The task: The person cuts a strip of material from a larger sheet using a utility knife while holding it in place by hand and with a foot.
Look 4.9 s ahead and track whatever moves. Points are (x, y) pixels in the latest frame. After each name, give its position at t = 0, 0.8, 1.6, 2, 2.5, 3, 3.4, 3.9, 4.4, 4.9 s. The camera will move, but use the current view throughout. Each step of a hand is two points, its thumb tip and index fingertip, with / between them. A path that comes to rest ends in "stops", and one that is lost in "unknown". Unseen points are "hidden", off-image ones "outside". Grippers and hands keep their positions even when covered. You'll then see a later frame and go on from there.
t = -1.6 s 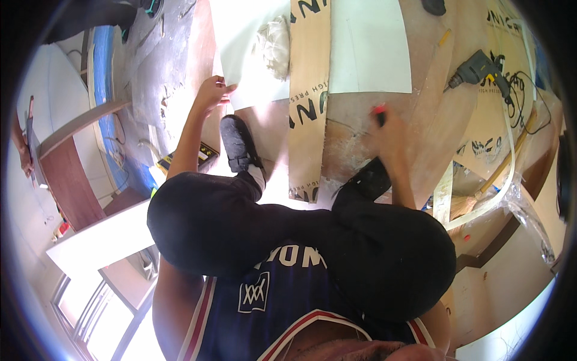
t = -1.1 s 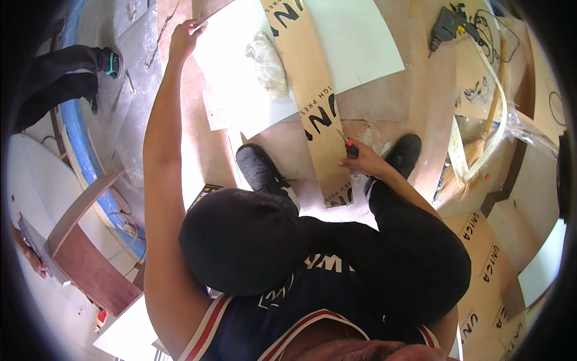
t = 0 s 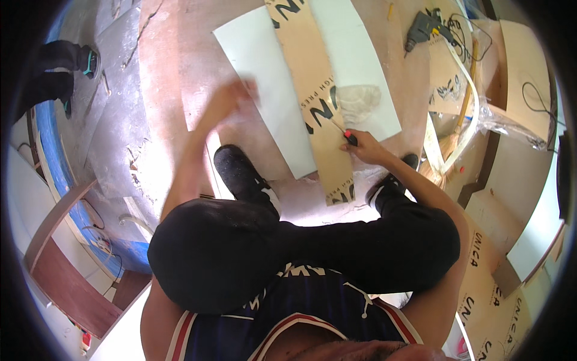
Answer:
red and black utility knife: (350, 137) (344, 158) (351, 159) (352, 158) (351, 157) (353, 152) (373, 87) (437, 93) (388, 138) (358, 163)
long tan strip with black lettering: (307, 68) (294, 77) (288, 72) (288, 71) (286, 76) (274, 78) (282, 71) (270, 80) (266, 83) (283, 77)
crumpled white rag: (360, 102) (360, 102) (360, 102) (360, 102) (360, 102) (360, 102) (351, 95) (402, 72) (391, 60) (391, 60)
left hand: (249, 91)/(255, 88) outside/(256, 7) (237, 7)/(217, 1) outside outside outside outside outside outside outside
right hand: (343, 148)/(346, 140) (340, 169)/(343, 160) (349, 170)/(346, 159) (348, 169)/(346, 156) (347, 167)/(346, 159) (353, 156)/(352, 145) (377, 92)/(371, 80) (423, 92)/(423, 77) (379, 140)/(382, 133) (348, 171)/(345, 163)

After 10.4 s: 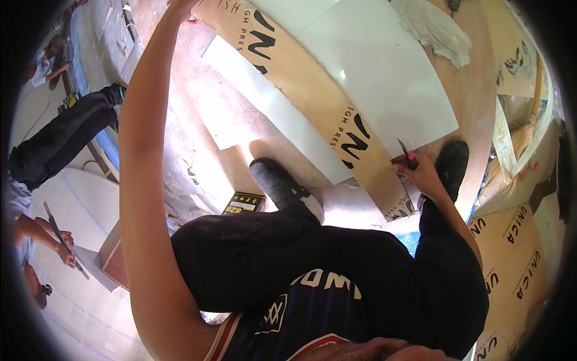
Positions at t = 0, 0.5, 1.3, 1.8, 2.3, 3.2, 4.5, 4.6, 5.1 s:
red and black utility knife: (411, 159) (408, 161) (410, 161) (407, 163) (408, 165) outside hidden hidden hidden
white laminate sheet: (341, 74) (341, 74) (341, 74) (341, 74) (341, 74) (332, 59) stops
left hand: outside outside outside outside outside (232, 63)/(214, 64) (245, 60)/(208, 46) (296, 109)/(276, 65) (337, 147)/(376, 129)
right hand: (395, 167)/(398, 164) (392, 176)/(391, 168) (395, 177)/(393, 166) (393, 176)/(392, 164) (393, 177)/(393, 165) outside outside outside outside

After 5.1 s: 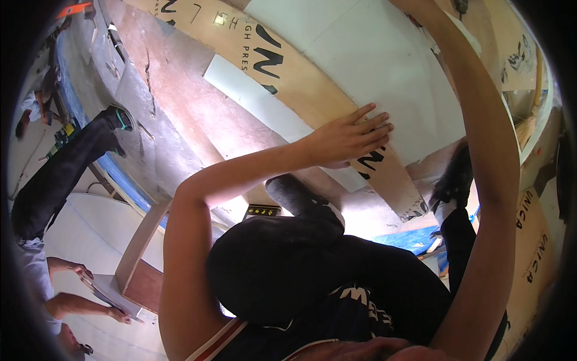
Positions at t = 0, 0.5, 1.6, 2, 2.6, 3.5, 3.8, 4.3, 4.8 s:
long tan strip with black lettering: (307, 89) (305, 88) (303, 88) (314, 86) stops
left hand: (351, 159)/(389, 140) (353, 160)/(385, 139) (349, 162)/(386, 138) outside/(121, 7) outside/(140, 13) outside/(156, 3) outside outside outside

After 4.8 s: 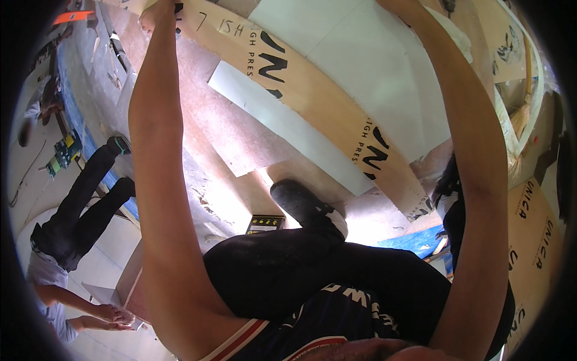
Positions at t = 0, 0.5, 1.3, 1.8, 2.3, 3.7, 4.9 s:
red and black utility knife: hidden hidden hidden hidden (410, 183) (404, 174) (402, 172)
long tan strip with black lettering: (312, 90) (304, 94) (301, 94) (320, 98) (316, 95) stops
left hand: outside/(164, 7) outside/(163, 6) outside/(159, 8) (313, 131)/(335, 106) (214, 47)/(248, 12) (219, 47)/(251, 13) (219, 47)/(251, 12)
right hand: outside outside outside outside (388, 189)/(399, 153) (385, 189)/(400, 146) (385, 189)/(399, 147)

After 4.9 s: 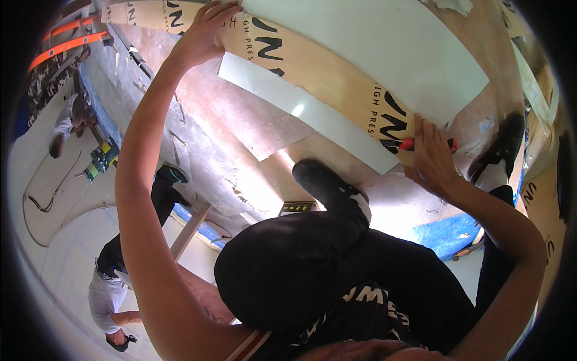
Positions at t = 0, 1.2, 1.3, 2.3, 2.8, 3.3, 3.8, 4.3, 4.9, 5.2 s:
right hand: (412, 166)/(419, 115) (411, 164)/(420, 114) (411, 164)/(420, 114) (410, 163)/(418, 113) (408, 163)/(418, 112) (410, 163)/(418, 113) (410, 162)/(418, 113) (409, 162)/(417, 113) (409, 162)/(418, 113) (430, 155)/(426, 112)

